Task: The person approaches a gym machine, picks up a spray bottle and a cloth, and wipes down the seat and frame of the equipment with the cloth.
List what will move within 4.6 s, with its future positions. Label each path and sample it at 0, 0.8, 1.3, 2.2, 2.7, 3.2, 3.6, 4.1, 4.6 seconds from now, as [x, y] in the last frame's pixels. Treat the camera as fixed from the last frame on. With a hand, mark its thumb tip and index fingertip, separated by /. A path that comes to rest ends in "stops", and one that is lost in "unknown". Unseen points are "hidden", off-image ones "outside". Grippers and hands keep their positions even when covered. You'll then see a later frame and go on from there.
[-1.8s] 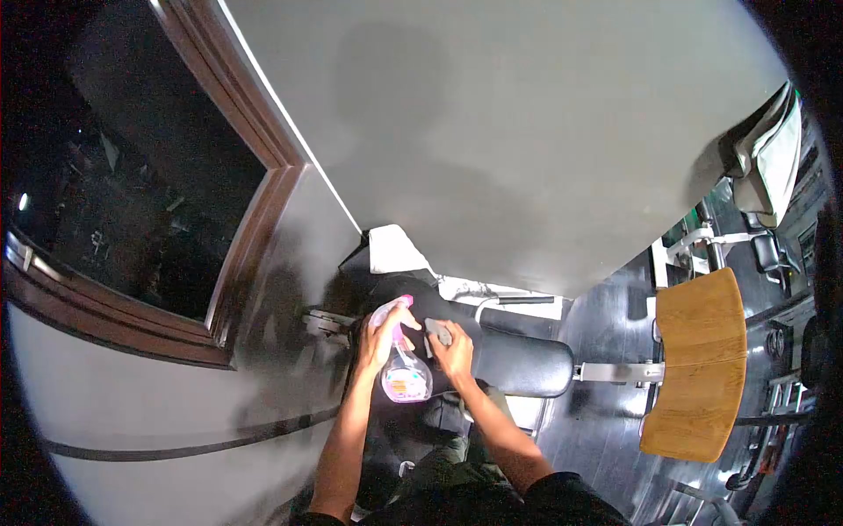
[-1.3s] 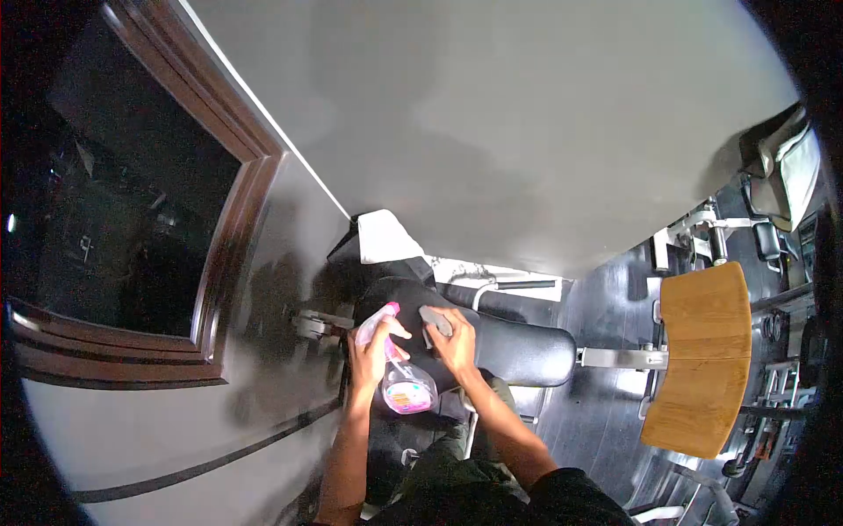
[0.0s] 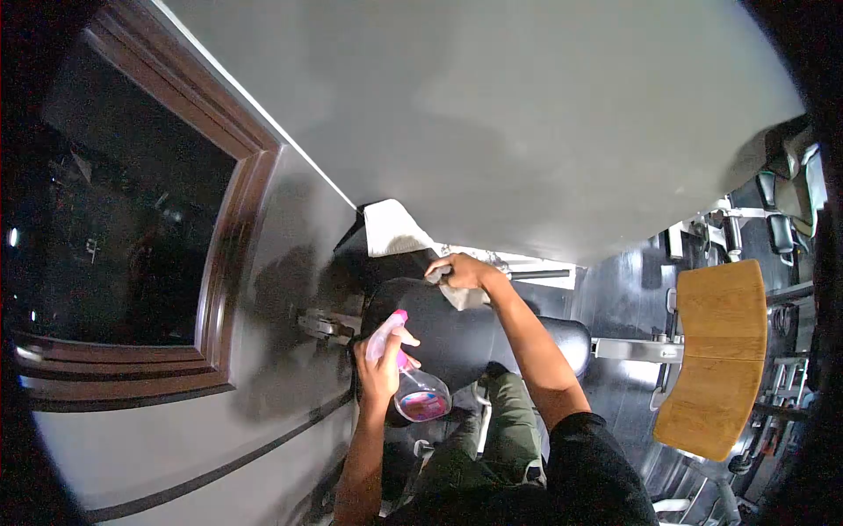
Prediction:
clear spray bottle with pink nozzle: [411, 376] [411, 374] [411, 376] [408, 379] [407, 382] [401, 382] [398, 384] [394, 439] [393, 439]
small grey cloth: [457, 289] [454, 288] [454, 301] [466, 327] [468, 331] [466, 343] [454, 359] [449, 373] [447, 385]
left hand: [393, 329]/[404, 318] [393, 327]/[403, 316] [389, 328]/[400, 317] [382, 328]/[400, 315] [381, 331]/[400, 316] [375, 333]/[397, 331] [372, 332]/[392, 337] [376, 393]/[395, 384] [378, 397]/[398, 386]
right hand: [445, 284]/[425, 276] [450, 291]/[437, 276] [451, 306]/[453, 291] [462, 329]/[468, 316] [463, 333]/[468, 321] [464, 343]/[466, 330] [452, 360]/[454, 343] [445, 376]/[448, 361] [443, 387]/[444, 375]

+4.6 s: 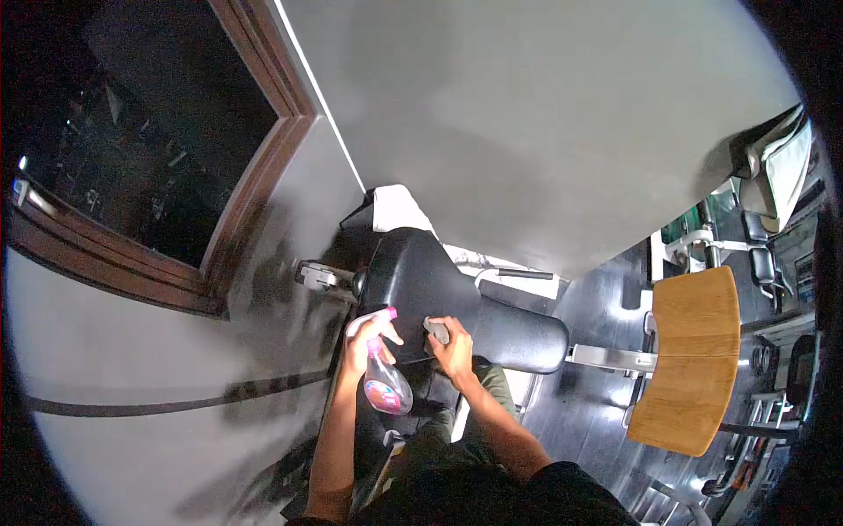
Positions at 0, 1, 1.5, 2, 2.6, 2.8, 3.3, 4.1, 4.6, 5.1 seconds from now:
clear spray bottle with pink nozzle: [382, 368] [385, 371] [387, 374] [434, 418] [408, 403] [386, 397] [375, 383] stops
small grey cloth: [436, 331] [430, 344] [428, 342] [448, 339] [457, 343] [455, 358] [424, 358] [419, 369] [409, 375] [415, 368]
left hand: [376, 317]/[394, 318] [376, 322]/[394, 316] [365, 330]/[383, 323] [413, 386]/[420, 381] [408, 374]/[402, 370] [393, 367]/[394, 355] [383, 347]/[393, 338] stops
right hand: [432, 334]/[435, 321] [428, 348]/[430, 334] [427, 345]/[428, 332] [443, 336]/[440, 326] [453, 341]/[452, 332] [453, 356]/[450, 346] [425, 362]/[426, 349] [420, 360]/[426, 355] [413, 355]/[399, 354] [426, 351]/[412, 351]

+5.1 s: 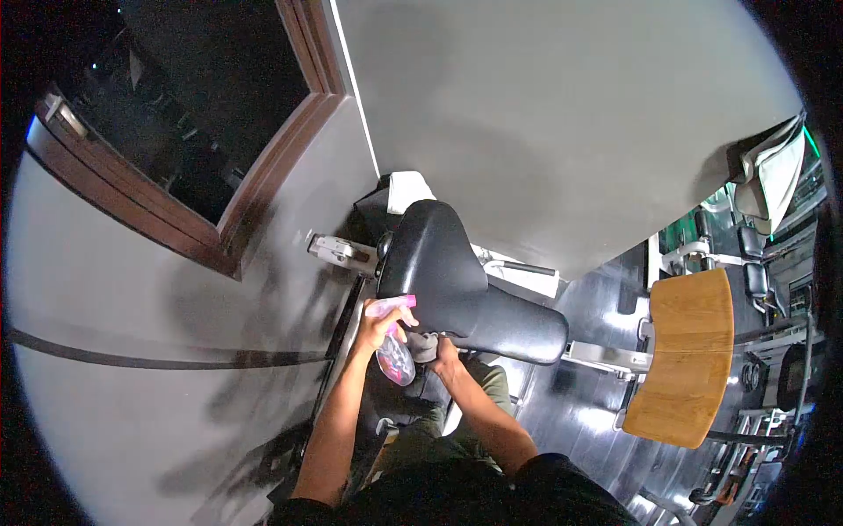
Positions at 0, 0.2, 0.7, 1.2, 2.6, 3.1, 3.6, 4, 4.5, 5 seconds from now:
clear spray bottle with pink nozzle: [394, 343] [394, 343] [421, 367] [421, 364] [410, 344] stops
small grey cloth: [423, 346] [425, 356] [483, 355] [484, 346] [459, 330] [427, 348] [426, 350] [449, 326] [455, 305] [462, 286]
left hand: [400, 307]/[411, 305] [403, 309]/[412, 310] [444, 345]/[432, 338] [444, 342]/[428, 329] [426, 318]/[434, 308] stops
right hand: [435, 329]/[422, 328] [431, 338]/[421, 335] [490, 345]/[489, 342] [484, 340]/[486, 334] [453, 333]/[461, 326] [441, 338]/[433, 332] [441, 337]/[430, 333] [446, 328]/[453, 321] [451, 309]/[457, 296] [459, 292]/[464, 279]

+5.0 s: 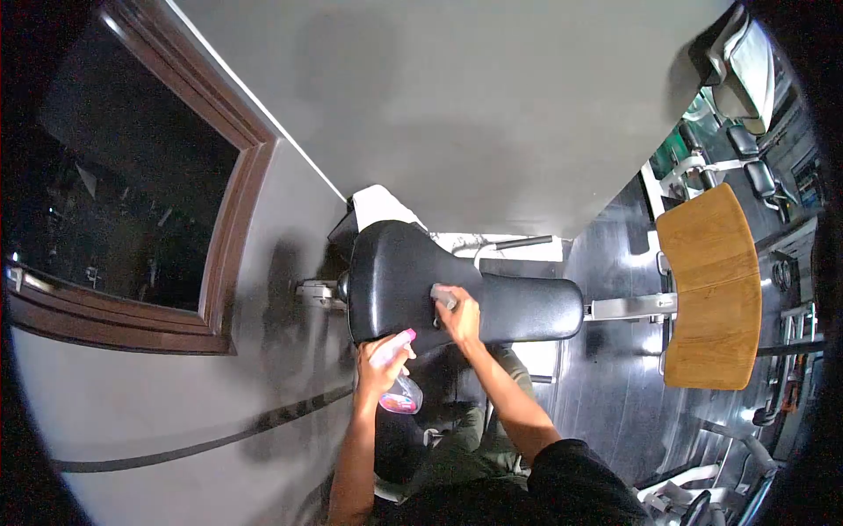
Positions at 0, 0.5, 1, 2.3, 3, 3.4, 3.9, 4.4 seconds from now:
clear spray bottle with pink nozzle: [398, 376] [401, 373] [418, 327] [444, 295] [444, 291] [445, 298] [449, 316] [443, 359]
small grey cloth: [443, 297] [447, 289] [450, 284] [450, 256] [452, 251] [467, 259] [468, 265] [465, 272]
left hand: [405, 348]/[412, 338] [410, 343]/[413, 332] [424, 291]/[421, 292] [449, 277]/[441, 280] [449, 274]/[440, 277] [450, 280]/[441, 284] [453, 290]/[448, 297] [445, 335]/[446, 336]
right hand: [440, 304]/[442, 289] [444, 293]/[446, 281] [449, 285]/[449, 273] [452, 261]/[444, 253] [452, 258]/[444, 252] [467, 265]/[461, 258] [462, 265]/[466, 260] [462, 269]/[467, 266]

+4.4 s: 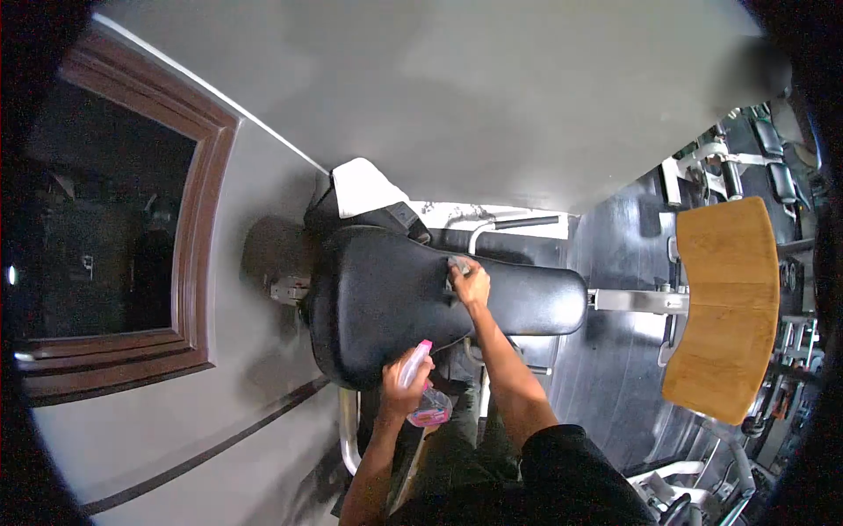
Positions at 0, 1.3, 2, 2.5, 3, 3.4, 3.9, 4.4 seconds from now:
clear spray bottle with pink nozzle: [424, 388] [422, 389] [420, 408] [400, 407] [398, 406] [399, 407] [401, 406] [429, 405]
small grey cloth: [457, 270] [453, 313] [458, 319] [457, 335] [457, 341] [431, 365] [432, 366] [457, 366]
left hand: [427, 361]/[428, 360] [435, 367]/[433, 364] [430, 387]/[431, 386] [410, 394]/[409, 392] [412, 392]/[408, 389] [412, 392]/[411, 387] [412, 391]/[409, 380] [439, 387]/[432, 376]
right hand: [453, 267]/[459, 262] [451, 312]/[456, 302] [454, 317]/[460, 311] [454, 335]/[458, 330] [453, 339]/[459, 335] [446, 346]/[439, 345] [444, 347]/[436, 346] [461, 346]/[454, 348]

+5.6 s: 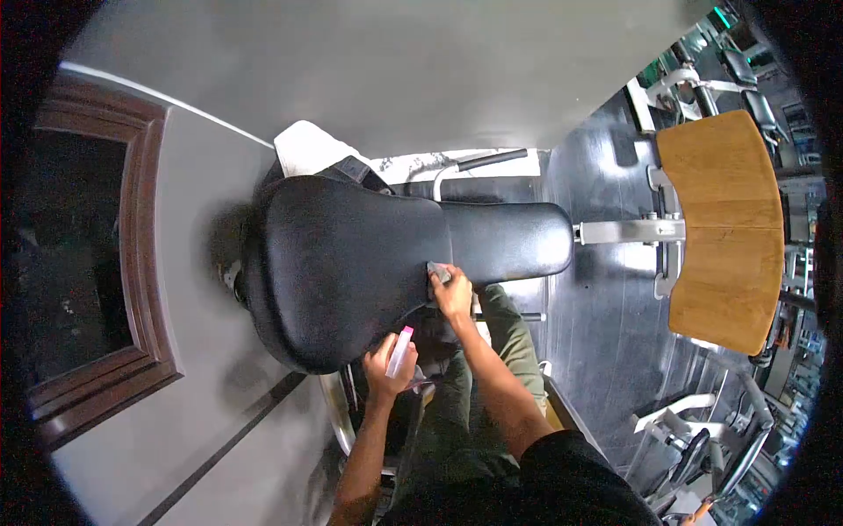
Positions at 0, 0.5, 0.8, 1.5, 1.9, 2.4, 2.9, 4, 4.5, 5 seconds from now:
clear spray bottle with pink nozzle: [404, 364] [398, 361] [398, 361] [397, 360] [401, 359] [421, 354] [425, 335] [431, 310] [432, 300] [434, 286]
small grey cloth: [437, 275] [438, 287] [439, 308] [419, 321] [441, 288] [441, 269] [441, 259] [427, 243] [425, 224] [426, 212]
left hand: [412, 345]/[402, 350] [405, 344]/[398, 346] [408, 346]/[398, 346] [407, 346]/[400, 345] [411, 345]/[401, 346] [428, 338]/[424, 340] [431, 318]/[432, 318] [435, 294]/[437, 296] [434, 283]/[439, 287] [439, 271]/[442, 275]
right hand: [433, 276]/[439, 269] [434, 289]/[439, 280] [436, 303]/[443, 297] [427, 304]/[423, 307] [436, 286]/[444, 280] [438, 269]/[442, 257] [439, 262]/[440, 249] [426, 244]/[424, 229] [422, 228]/[418, 214] [424, 215]/[419, 202]

